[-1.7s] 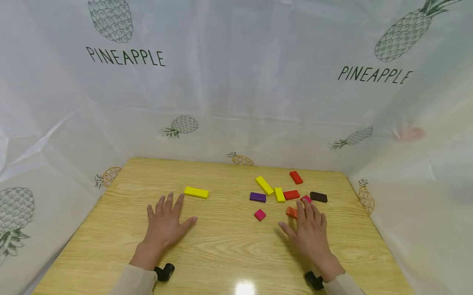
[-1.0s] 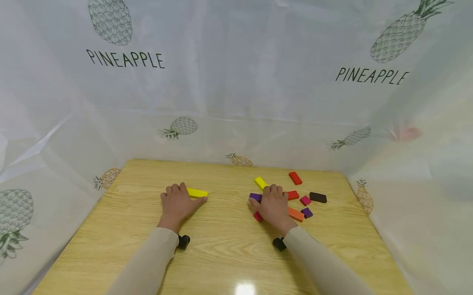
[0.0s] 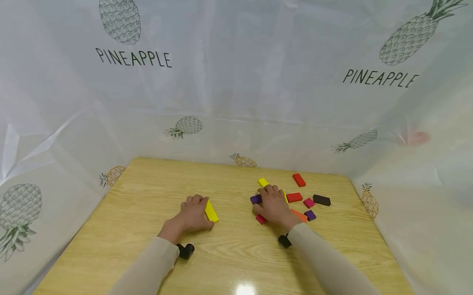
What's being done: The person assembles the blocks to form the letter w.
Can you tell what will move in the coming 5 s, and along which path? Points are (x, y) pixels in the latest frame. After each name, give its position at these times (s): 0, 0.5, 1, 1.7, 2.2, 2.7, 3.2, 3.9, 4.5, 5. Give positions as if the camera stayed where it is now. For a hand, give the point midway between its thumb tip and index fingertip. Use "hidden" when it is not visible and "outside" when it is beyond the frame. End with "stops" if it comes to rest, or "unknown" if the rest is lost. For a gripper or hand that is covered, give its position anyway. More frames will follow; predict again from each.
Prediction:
long yellow block: (211, 211) (212, 213) (216, 214) (216, 215) (217, 215) (217, 218) (217, 222) stops
purple rectangular block: (257, 199) (257, 198) (258, 198) (258, 197) (258, 198) (258, 197) (258, 197) (254, 196) (214, 195) (211, 199)
left hand: (210, 213) (213, 217) (216, 217) (217, 218) (218, 217) (218, 223) (216, 221) (218, 230) stops
right hand: (258, 200) (261, 203) (263, 204) (263, 202) (264, 202) (263, 203) (263, 202) (258, 200) (217, 198) (213, 201)

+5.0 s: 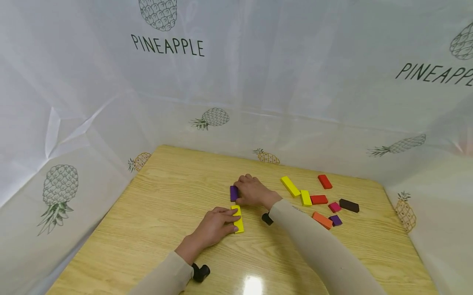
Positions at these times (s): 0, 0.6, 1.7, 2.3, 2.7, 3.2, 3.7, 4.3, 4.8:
small pink square block: (283, 218) (283, 218) (283, 218) (283, 218) (283, 218) (283, 218) (284, 217) (283, 217) (270, 218)
right hand: (235, 196) (234, 195) (234, 196) (255, 197) (273, 201) (290, 211) (289, 223) (288, 223) (275, 223)

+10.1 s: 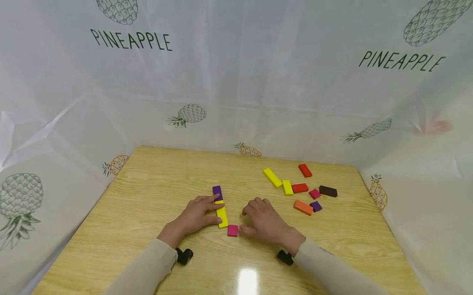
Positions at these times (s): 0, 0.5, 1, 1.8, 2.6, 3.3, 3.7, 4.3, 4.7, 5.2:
right hand: (242, 224) (257, 218) (283, 207) (294, 204) (291, 200) stops

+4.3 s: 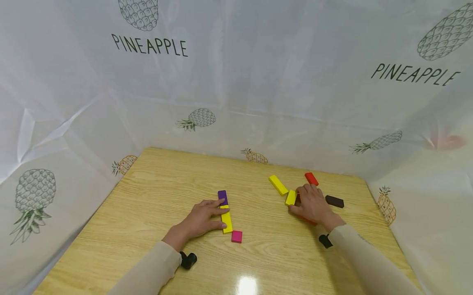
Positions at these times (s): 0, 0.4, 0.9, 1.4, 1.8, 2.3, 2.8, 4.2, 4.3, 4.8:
short yellow block: (291, 197) (291, 198) (291, 198) (292, 197) (286, 197) (270, 202) (256, 212) (248, 222) stops
right hand: (297, 203) (297, 203) (298, 204) (298, 202) (292, 202) (276, 207) (260, 218) (252, 227) stops

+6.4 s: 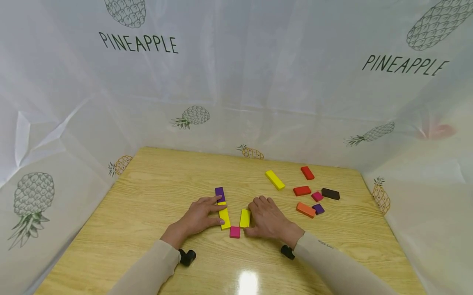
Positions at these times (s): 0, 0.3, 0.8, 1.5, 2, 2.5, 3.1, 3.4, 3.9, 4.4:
right hand: (249, 223) (249, 223) (249, 223) (249, 223) (249, 223) (249, 224) (249, 223) (249, 223) (248, 223) (263, 210)

